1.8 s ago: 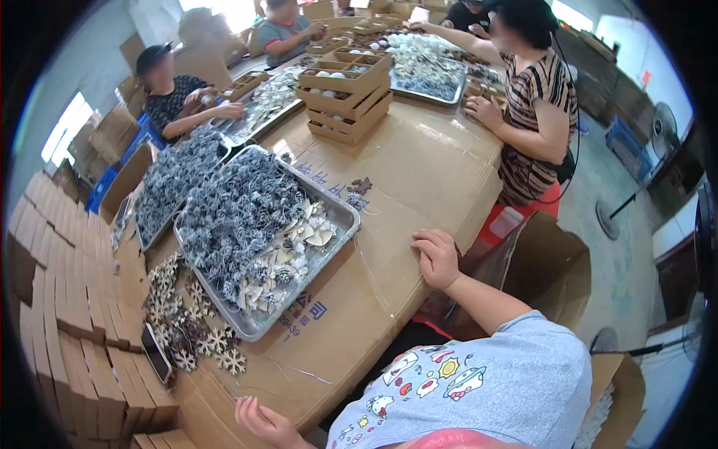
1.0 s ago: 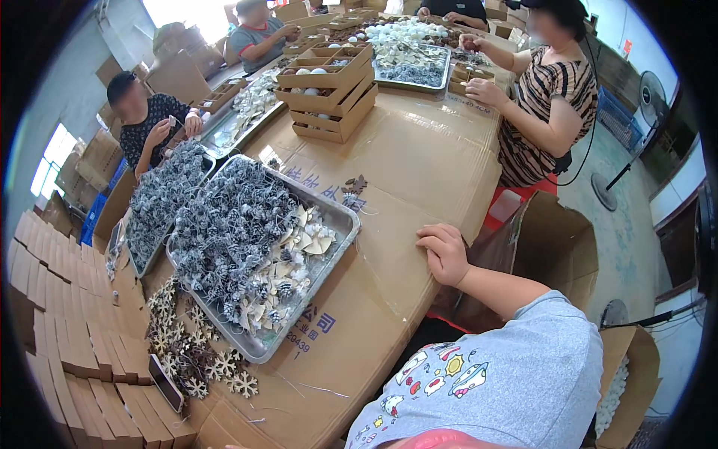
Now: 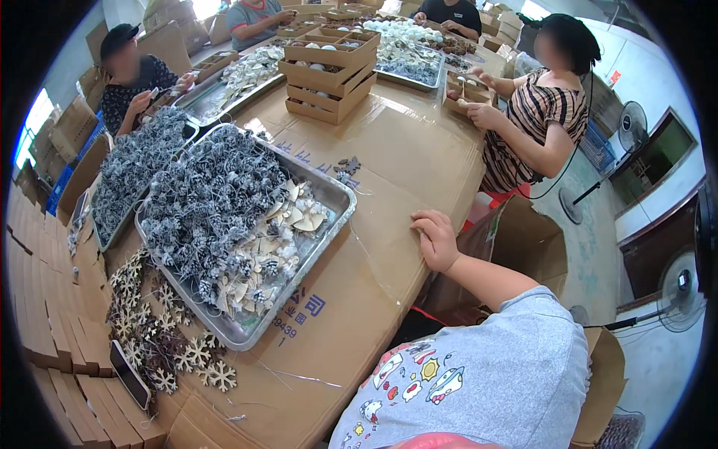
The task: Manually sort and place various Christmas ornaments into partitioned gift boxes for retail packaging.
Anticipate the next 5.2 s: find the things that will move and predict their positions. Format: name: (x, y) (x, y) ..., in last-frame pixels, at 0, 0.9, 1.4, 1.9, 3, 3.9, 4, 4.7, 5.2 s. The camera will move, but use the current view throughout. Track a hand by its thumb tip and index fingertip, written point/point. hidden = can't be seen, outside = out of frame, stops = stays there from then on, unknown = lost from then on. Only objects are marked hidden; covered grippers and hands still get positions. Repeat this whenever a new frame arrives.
partitioned cardboard gift box: (467, 92) (467, 92) (467, 92) (467, 92) (467, 92) (467, 92) (467, 92) (406, 154) (407, 197)
dark red glitter ball: hidden (417, 174) (422, 189) (439, 198) (457, 182) (438, 206) (438, 206) hidden hidden
left hand: outside outside/(193, 447) outside/(194, 447) outside/(192, 446) outside/(190, 446) (182, 447)/(177, 440) (182, 447)/(177, 439) (196, 447)/(191, 439) outside/(199, 441)
right hand: (423, 236)/(417, 229) (418, 183)/(414, 162) (415, 202)/(416, 173) (426, 208)/(436, 182) (468, 180)/(452, 169) (454, 191)/(432, 192) (458, 189)/(438, 189) (419, 150)/(407, 140) (403, 181)/(416, 183)

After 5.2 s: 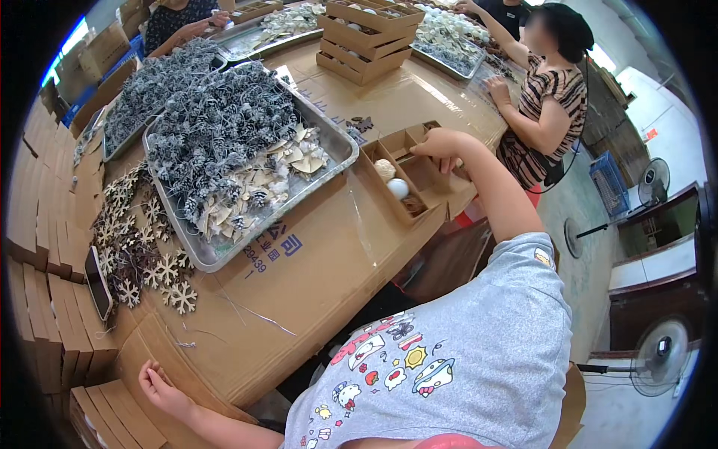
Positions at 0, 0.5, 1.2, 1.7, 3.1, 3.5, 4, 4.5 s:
partitioned cardboard gift box: (415, 172) (410, 222) (326, 303) (338, 292) (323, 286) stops
dark red glitter ball: hidden hidden hidden hidden (442, 94) (426, 114) (367, 165) (264, 307)
left hand: (147, 371)/(148, 362) (149, 373)/(149, 363) (150, 368)/(153, 358) (149, 371)/(151, 361) (147, 364)/(150, 355) (145, 367)/(148, 359) (151, 360)/(149, 354) (265, 331)/(248, 320)
right hand: (415, 152)/(427, 158) (402, 190)/(410, 190) (268, 288)/(264, 278) (288, 292)/(292, 289) (456, 154)/(458, 144) (422, 119)/(427, 104) (371, 161)/(370, 146) (271, 298)/(261, 281)

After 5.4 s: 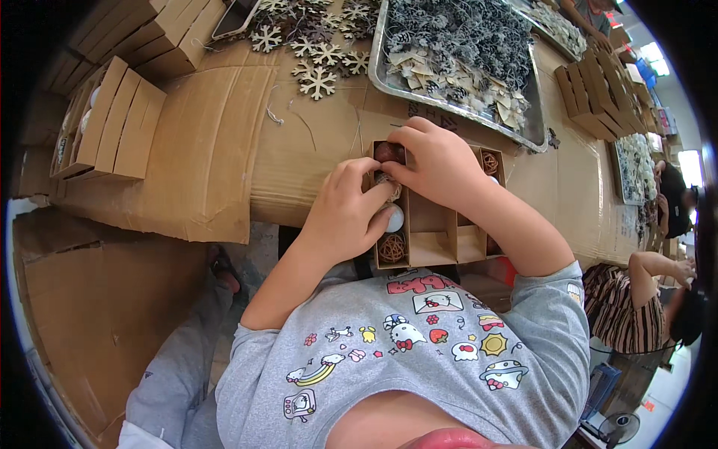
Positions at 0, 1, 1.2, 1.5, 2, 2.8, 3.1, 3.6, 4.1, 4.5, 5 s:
dark red glitter ball: (388, 154) (396, 131) stops
wooden angel with fluffy wings: hidden (504, 111) (514, 106) (531, 108) (522, 119) (523, 96) (522, 91) (497, 74) (483, 71) (481, 66) (469, 67)
wooden angel with fluffy wings: hidden hidden hidden hidden hidden hidden hidden (513, 107) (498, 113) (525, 95) (511, 100)
left hand: (384, 208)/(392, 184) (375, 145)/(377, 113) (402, 140)/(412, 116) (486, 117)/(497, 102) (502, 126)/(498, 110) (499, 83)/(507, 79) (486, 85)/(496, 85) (476, 79)/(470, 71) (458, 71)/(455, 63) (452, 63)/(453, 58) (442, 76)/(441, 73)
right hand: (393, 166)/(396, 143) (503, 113)/(513, 103) (516, 107)/(520, 93) (537, 102)/(537, 93) (519, 128)/(523, 119) (508, 108)/(509, 102) (521, 95)/(522, 92) (520, 101)/(528, 87) (500, 104)/(501, 96) (517, 86)/(515, 76) (507, 93)/(517, 69)

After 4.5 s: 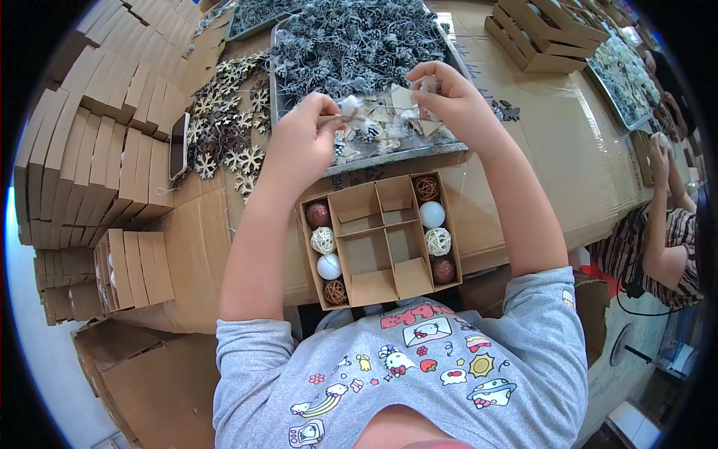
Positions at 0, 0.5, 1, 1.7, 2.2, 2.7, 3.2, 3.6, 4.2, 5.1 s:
partitioned cardboard gift box: (380, 238) (380, 238) (380, 238) (380, 238) (430, 246) (388, 238) stops
wooden angel with fluffy wings: (349, 113) (340, 122) (350, 188) (299, 239) (289, 302) (340, 273) (362, 214) (362, 220) stops
left hand: (334, 120)/(332, 115) (331, 140)/(331, 136) (340, 206)/(343, 196) (325, 247)/(316, 225) (310, 294)/(300, 286) (353, 267)/(354, 257) (343, 256)/(346, 232) (332, 248)/(347, 221) (320, 224)/(333, 197) (437, 111)/(438, 96)
right hand: (412, 95)/(408, 84) (416, 104)/(414, 69) (398, 149)/(383, 135) (368, 241)/(358, 235) (437, 232)/(437, 224) (369, 271)/(366, 241) (379, 214)/(384, 205) (375, 211)/(383, 205) (472, 121)/(473, 108) (456, 93)/(461, 94)

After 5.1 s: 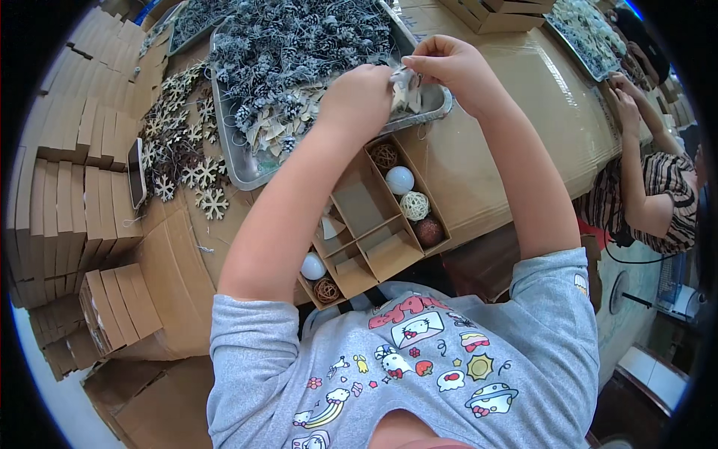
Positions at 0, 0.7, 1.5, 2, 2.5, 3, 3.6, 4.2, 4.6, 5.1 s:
wooden angel with fluffy wings: (405, 89) (306, 113) (296, 226) (282, 256) (283, 282) (287, 277) (289, 279) (296, 288) (299, 284) (326, 275)
left hand: (389, 86)/(389, 71) (300, 130)/(305, 135) (289, 244)/(303, 227) (277, 271)/(284, 264) (272, 288)/(272, 282) (287, 285)/(281, 275) (279, 285)/(274, 276) (284, 289)/(281, 278) (288, 288)/(286, 277) (307, 285)/(301, 280)
right hand: (406, 64)/(413, 65) (330, 110)/(321, 94) (328, 219)/(325, 202) (286, 247)/(276, 240) (280, 272)/(279, 269) (300, 267)/(288, 257) (331, 292)/(324, 274) (322, 264)/(324, 261) (328, 256)/(332, 258) (356, 272)/(350, 262)

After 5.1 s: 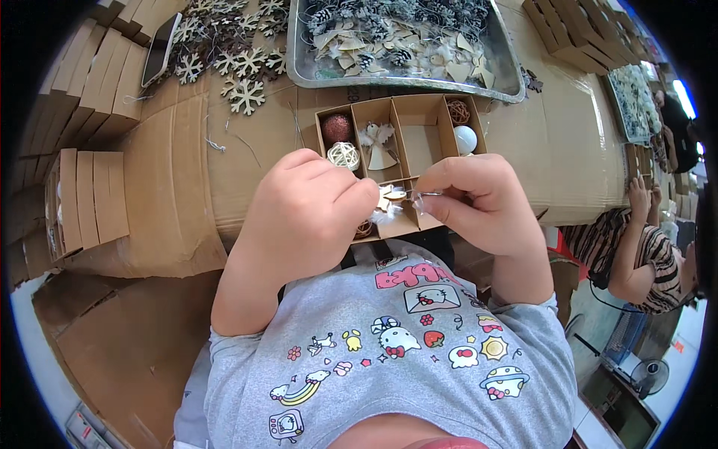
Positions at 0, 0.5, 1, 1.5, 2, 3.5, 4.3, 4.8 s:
wooden angel with fluffy wings: (386, 202) (396, 214) (387, 201) (391, 151) (376, 146) (378, 138) stops
frosted pine cone: hidden hidden hidden hidden hidden outside (512, 27) (524, 7)
left hand: (360, 208)/(359, 198) (362, 226)/(371, 211) (394, 209)/(399, 199) (360, 210)/(368, 199) (355, 184)/(362, 173) outside outside outside
right hand: (423, 207)/(422, 195) (460, 164)/(439, 158) (422, 203)/(409, 168) (387, 146)/(393, 138) (390, 130)/(397, 125) outside (539, 11)/outside (571, 1)/outside

